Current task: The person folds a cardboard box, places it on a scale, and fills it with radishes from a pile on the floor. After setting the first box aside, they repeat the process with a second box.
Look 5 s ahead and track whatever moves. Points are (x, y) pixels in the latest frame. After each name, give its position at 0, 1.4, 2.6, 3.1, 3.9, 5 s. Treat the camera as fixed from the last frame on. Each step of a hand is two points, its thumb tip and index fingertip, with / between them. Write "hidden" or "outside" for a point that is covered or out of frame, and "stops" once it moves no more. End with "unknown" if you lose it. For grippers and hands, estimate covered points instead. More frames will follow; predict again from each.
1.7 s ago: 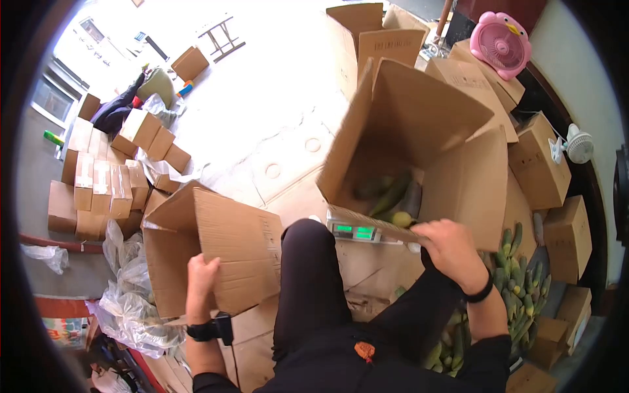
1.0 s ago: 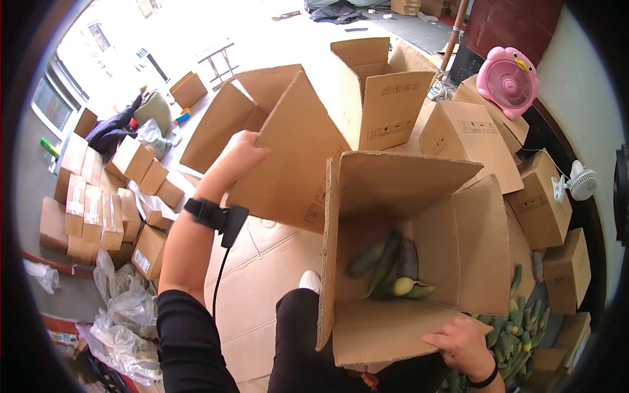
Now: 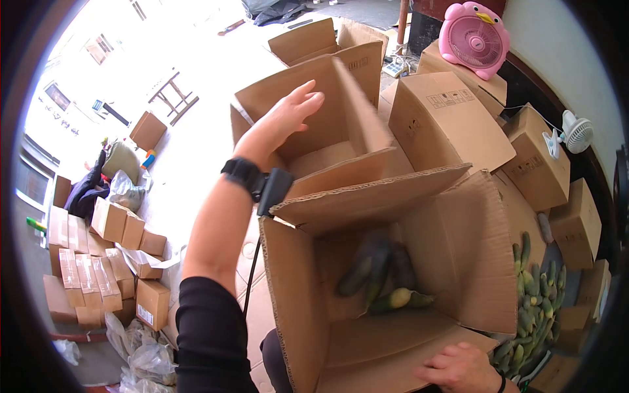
open cardboard box with radishes: (388, 280) (395, 269) (419, 322) (384, 352) (377, 335) (392, 303)
empty open cardboard box: (314, 123) (368, 111) (369, 92) stops
empty open cardboard box: hidden hidden outside outside (176, 353) (244, 173)
left hand: (322, 99)/(313, 88) (318, 133)/(309, 138) (272, 357)/(273, 339) outside (162, 356)/(163, 357) (242, 206)/(228, 184)
right hand: (438, 376)/(424, 373) (440, 371)/(426, 365) (426, 375)/(425, 371) (433, 388)/(438, 382) (424, 390)/(430, 385) (438, 380)/(436, 378)

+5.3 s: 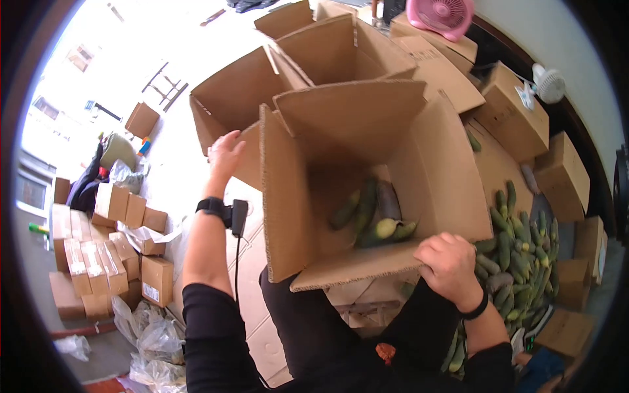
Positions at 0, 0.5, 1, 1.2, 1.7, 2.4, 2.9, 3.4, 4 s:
open cardboard box with radishes: (369, 187) (392, 203) (392, 215) (392, 211) (381, 205) (386, 210) (385, 210) (383, 215) (379, 208)
green radish with pale yellow end and thin root: hidden hidden hidden hidden hidden (442, 317) (503, 240) (376, 130) (357, 213)
left hand: (243, 143)/(238, 132) (279, 249)/(270, 217) (298, 256)/(282, 223) (306, 251)/(293, 222) (307, 246)/(292, 218) (310, 246)/(294, 216) (305, 245)/(285, 216) (312, 247)/(290, 217) (295, 241)/(279, 215)
right hand: (424, 262)/(426, 257) (421, 266)/(431, 259) (507, 278)/(508, 274) (497, 292)/(496, 289) (463, 320)/(466, 315) (460, 319)/(460, 321) (540, 278)/(535, 279) (521, 196)/(506, 182) (514, 259)/(500, 248)

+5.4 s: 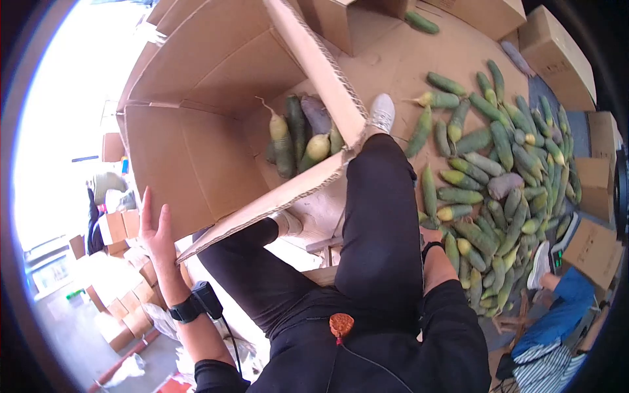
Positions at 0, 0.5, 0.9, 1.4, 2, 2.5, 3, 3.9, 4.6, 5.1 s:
open cardboard box with radishes: (241, 123) (237, 123) (224, 141) (204, 146) (193, 160) (204, 163) (229, 146) (231, 157) (244, 145) (248, 140)
large dark green radish: hidden hidden (475, 181) outside (251, 136) (257, 131) stops
thick green radish: hidden hidden hidden hidden hidden hidden hidden hidden (500, 210) (438, 147)
left hand: (164, 208)/(147, 189) (164, 208)/(148, 189) (163, 209)/(146, 191) (164, 210)/(145, 192) (164, 211)/(143, 194) (166, 210)/(147, 192) (169, 208)/(149, 188) (145, 224)/(128, 204) (163, 229)/(143, 209) (165, 225)/(147, 206)
right hand: (418, 225)/(427, 228) (414, 220)/(423, 210) (481, 210)/(516, 189) unknown

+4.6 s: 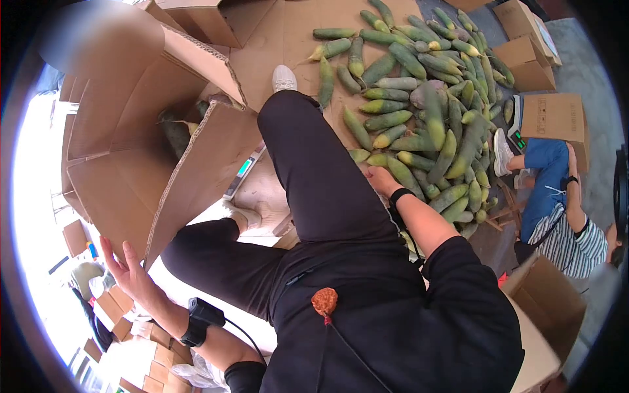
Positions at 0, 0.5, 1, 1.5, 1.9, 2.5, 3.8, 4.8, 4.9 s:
open cardboard box with radishes: (162, 142) (164, 139) (162, 135) (159, 143) (152, 143) (148, 150) (160, 136) (145, 144) (140, 145)
green radish with pale tip: hidden hidden hidden hidden (415, 102) (167, 76) (196, 110) stops
thick green radish: (433, 116) (345, 88) stops
left hand: (122, 243)/(103, 237) (123, 239)/(106, 233) (119, 232)/(105, 227) (117, 234)/(103, 231) (118, 236)/(100, 233) (119, 235)/(101, 232) (113, 231)/(99, 232) (111, 239)/(98, 235) (111, 241)/(97, 236)
right hand: (362, 178)/(366, 180) (382, 178)/(382, 179) (404, 156)/(410, 139) (421, 144)/(423, 143) (440, 116)/(436, 112) (129, 107)/(130, 104) (379, 143)/(380, 136) (398, 130)/(394, 124) (400, 133)/(396, 127)

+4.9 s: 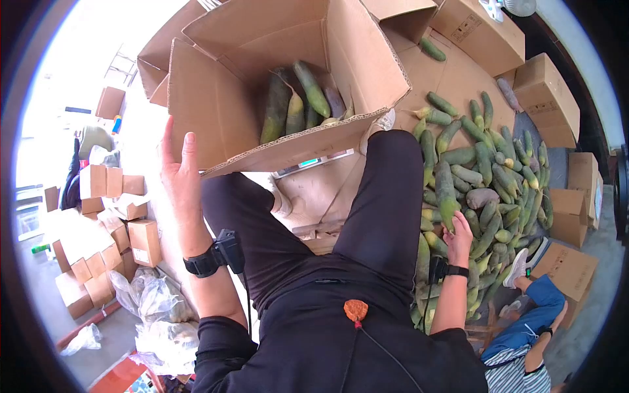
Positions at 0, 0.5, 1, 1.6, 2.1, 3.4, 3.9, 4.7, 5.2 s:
open cardboard box with radishes: (285, 84) (272, 88) (271, 100) (289, 102) (286, 101) (293, 97) (290, 90) (287, 88) (284, 89)
long green radish: (446, 195) (465, 84) (290, 78) (273, 126) stops
long yellowish-green radish: hidden hidden hidden hidden hidden hidden hidden (422, 251) (486, 102)
right hand: (456, 218)/(455, 212) (511, 171)/(507, 152) (320, 67)/(309, 59) (462, 182)/(459, 175) (402, 242)/(398, 244) (410, 232)/(410, 228) (394, 213)/(392, 207) (434, 224)/(445, 208) (524, 156)/(545, 138)

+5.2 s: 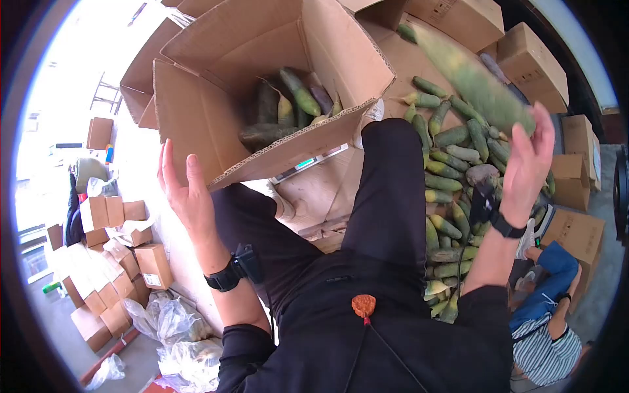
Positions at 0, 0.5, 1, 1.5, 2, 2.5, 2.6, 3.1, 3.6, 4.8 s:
open cardboard box with radishes: (270, 93) (268, 104) (280, 104) (274, 107) (290, 104) (279, 89) (275, 87) (242, 79) (226, 83) (135, 215)
long yellowish-green radish: (472, 79) (269, 113) stops
left hand: (191, 156)/(170, 142) (191, 157)/(170, 145) (193, 163)/(173, 149) (192, 164)/(170, 153) (195, 164)/(175, 153) (197, 162)/(175, 147) (194, 162)/(169, 146) (193, 160)/(170, 147) (179, 151)/(167, 138) (137, 275)/(141, 277)
right hand: (518, 126)/(535, 105) (411, 70)/(408, 54) (455, 204)/(454, 202) (422, 249)/(421, 246) (417, 247)/(417, 246) (422, 236)/(420, 233) (426, 224)/(425, 220) (447, 100)/(439, 92) (340, 49)/(345, 47) (153, 148)/(165, 131)

